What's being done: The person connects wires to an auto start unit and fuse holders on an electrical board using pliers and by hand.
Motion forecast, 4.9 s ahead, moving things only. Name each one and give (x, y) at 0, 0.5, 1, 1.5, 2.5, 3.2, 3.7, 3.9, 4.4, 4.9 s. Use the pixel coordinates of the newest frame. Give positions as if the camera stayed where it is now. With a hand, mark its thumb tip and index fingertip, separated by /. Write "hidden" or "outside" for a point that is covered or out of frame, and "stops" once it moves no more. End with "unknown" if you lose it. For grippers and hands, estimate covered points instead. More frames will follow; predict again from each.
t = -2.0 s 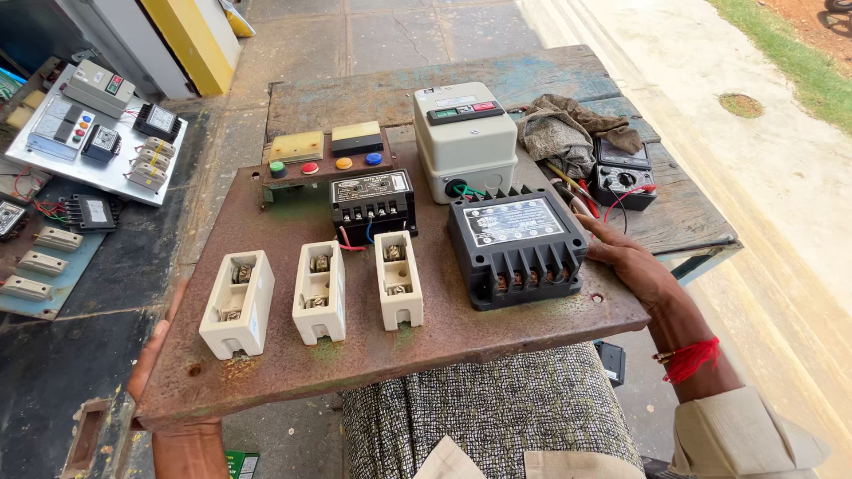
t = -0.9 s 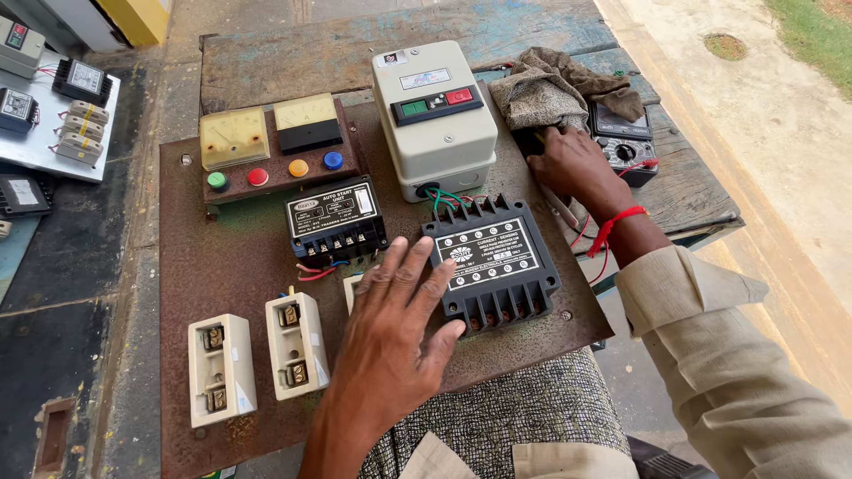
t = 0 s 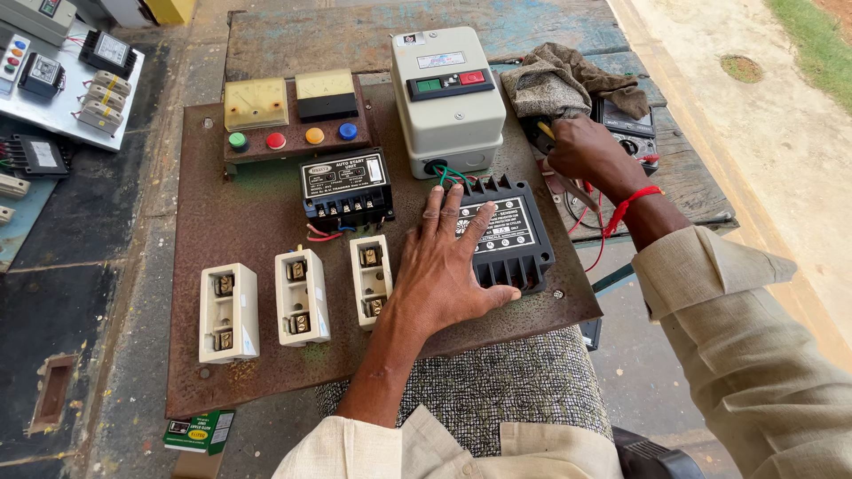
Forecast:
pliers with pink handles: (570, 184) (627, 274) (617, 219) (569, 233) (574, 253) (578, 187) (562, 194) stops
screwdriver with green handle and yellow shaft: (543, 128) (597, 221) (607, 148) (554, 152) (547, 184) (558, 127) (555, 153) stops
left hand: (514, 300)/(488, 202) (542, 436)/(529, 319) (523, 332)/(511, 228) (543, 302)/(513, 190) (506, 268)/(470, 204) (363, 257)/(359, 240) (350, 258)/(347, 251) (350, 258)/(349, 253) (346, 253)/(354, 255) (357, 252)/(354, 245)
right hand: (554, 154)/(565, 152) (624, 251)/(606, 223) (636, 191)/(629, 179) (584, 199)/(570, 183) (581, 222)/(569, 208) (563, 136)/(574, 129) (393, 240)/(387, 234) (391, 245)/(399, 243) (394, 234)/(402, 234) (381, 249)/(387, 239)

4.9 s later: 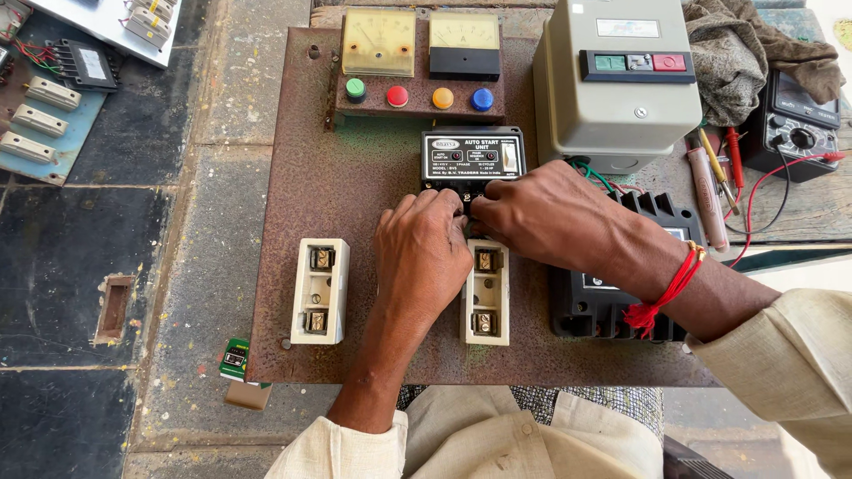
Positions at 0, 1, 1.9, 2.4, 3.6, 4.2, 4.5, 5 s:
pliers with pink handles: (707, 189) (707, 189) (707, 189) (707, 189) (707, 189) (707, 189) (707, 189) (690, 164)
left hand: (458, 221)/(456, 213) (453, 218)/(460, 207) (408, 202)/(410, 184) (419, 213)/(418, 217) (468, 222)/(467, 212) (497, 227)/(509, 190) (495, 224)/(503, 206) (495, 214)/(499, 206)
right hand: (488, 222)/(494, 212) (496, 220)/(518, 220) (493, 219)/(504, 211) (552, 256)/(549, 228) (509, 231)/(514, 222) (516, 221)/(515, 211) (515, 230)/(517, 214) (690, 193)/(727, 192)

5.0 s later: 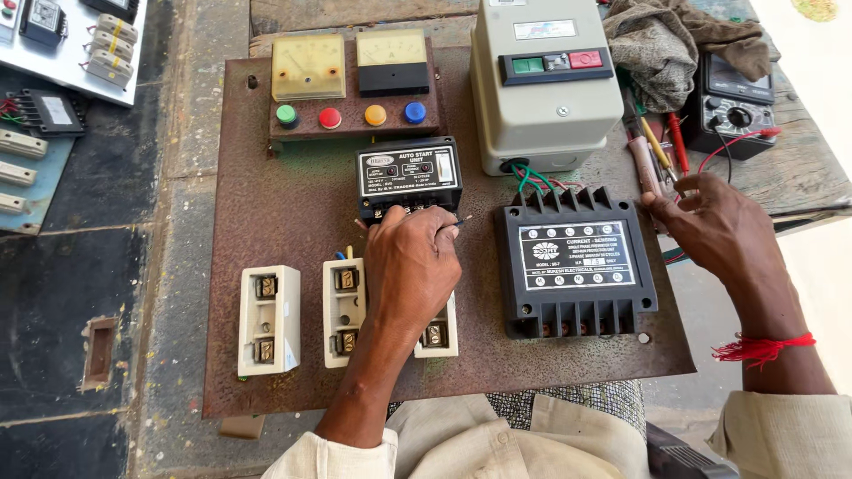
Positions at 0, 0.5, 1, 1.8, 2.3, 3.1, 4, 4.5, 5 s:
rusty metal electrical board with components: (431, 233) (431, 233) (431, 233) (431, 233) (431, 208) (451, 223) stops
pliers with pink handles: (647, 162) (651, 179) (703, 173) (677, 195) (609, 117) (752, 169) (709, 245) (697, 252) (661, 269)
left hand: (451, 230)/(454, 221) (472, 260)/(444, 212) (474, 308)/(403, 239) (458, 298)/(444, 227) (490, 261)/(444, 200) (497, 320)/(472, 207) (439, 360)/(410, 239) (437, 356)/(401, 243) (373, 386)/(334, 269)
right hand: (649, 192)/(687, 187) (660, 232)/(652, 223) (683, 245)/(679, 219) (657, 255)/(671, 231) (635, 164)/(644, 149) (699, 230)/(715, 215) (676, 302)/(683, 301) (668, 315)/(685, 319) (648, 317)/(653, 329)

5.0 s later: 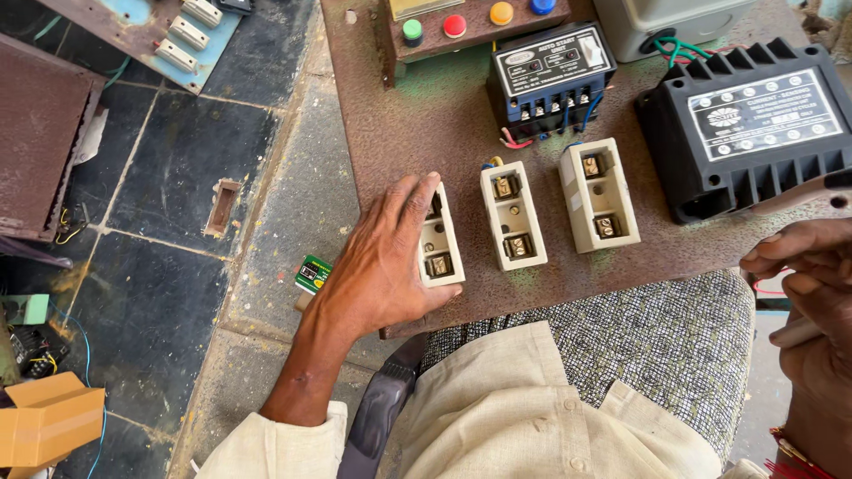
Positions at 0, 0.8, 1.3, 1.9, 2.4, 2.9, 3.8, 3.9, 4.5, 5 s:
pliers with pink handles: (828, 213) (848, 226) (787, 239) (702, 252) (663, 248) (707, 229) (720, 258) (705, 262) (692, 271) (698, 226)
left hand: (452, 296)/(425, 171) (521, 295)/(488, 172) (530, 271)/(513, 154) (587, 281)/(609, 203) (594, 252)/(627, 194) (605, 237)/(656, 170) (606, 257)/(637, 209) (606, 255)/(630, 213) (631, 262)/(621, 193) (515, 143)/(512, 135)
right hand: (792, 270)/(797, 283) (761, 303)/(761, 327) (759, 308)/(760, 283) (663, 287)/(669, 255) (653, 292)/(660, 273) (679, 260)/(687, 233) (686, 288)/(704, 252) (678, 289)/(693, 259) (678, 299)/(676, 285) (684, 265)/(695, 249)

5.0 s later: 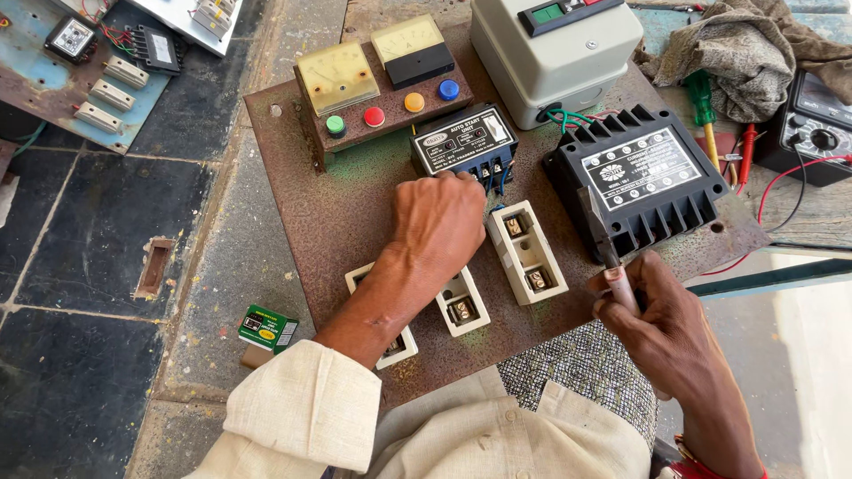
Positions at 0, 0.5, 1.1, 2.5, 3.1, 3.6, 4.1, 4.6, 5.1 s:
pliers with pink handles: (614, 270) (627, 250) (608, 236) (579, 248) (594, 238) (585, 233) (555, 217) (548, 209) (552, 209)
left hand: (458, 199)/(455, 192) (488, 188)/(475, 198) (517, 206)/(512, 198) (511, 205)/(515, 200) (509, 190)/(514, 189) (507, 193)/(511, 187) (503, 189)/(512, 197) stops
right hand: (605, 305)/(613, 291) (619, 284)/(617, 269) (598, 288)/(592, 256) (589, 287)/(605, 274) (597, 284)/(604, 248) (609, 281)/(625, 246) (576, 268)/(599, 213) (566, 264)/(586, 209) (573, 250)/(598, 236)

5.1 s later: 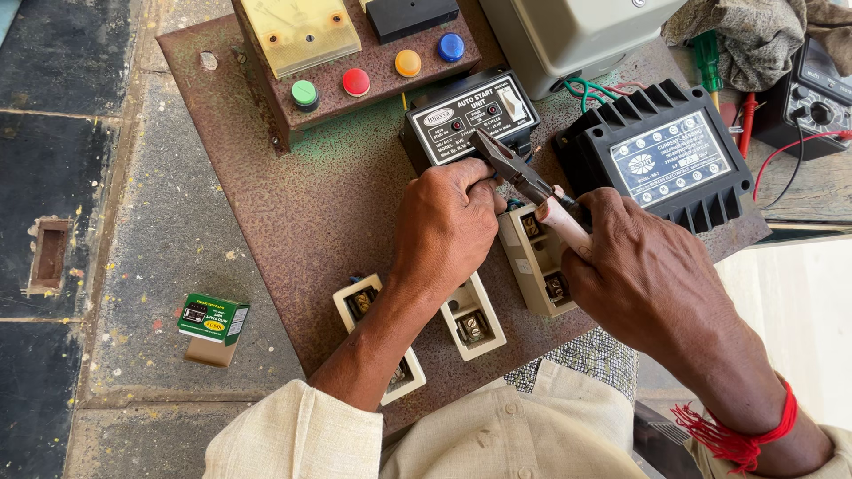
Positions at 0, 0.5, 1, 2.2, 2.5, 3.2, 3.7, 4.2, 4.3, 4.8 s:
pliers with pink handles: (546, 200) (548, 202) (664, 202) (544, 214) (544, 214) (535, 216) (544, 213) stops
left hand: (487, 182)/(503, 185) (489, 183)/(500, 188) (485, 178)/(498, 171) (489, 178)/(499, 193) (488, 181)/(499, 188) (485, 181)/(501, 190) (513, 203)/(516, 191) (525, 207)/(515, 190) (531, 202)/(522, 185) (540, 202)/(515, 185)
right hand: (572, 249)/(599, 230) (548, 244)/(590, 233) (665, 251)/(628, 237) (551, 256)/(577, 206) (562, 259)/(579, 209) (569, 265)/(571, 204) (545, 264)/(551, 189) (540, 251)/(551, 192) stops

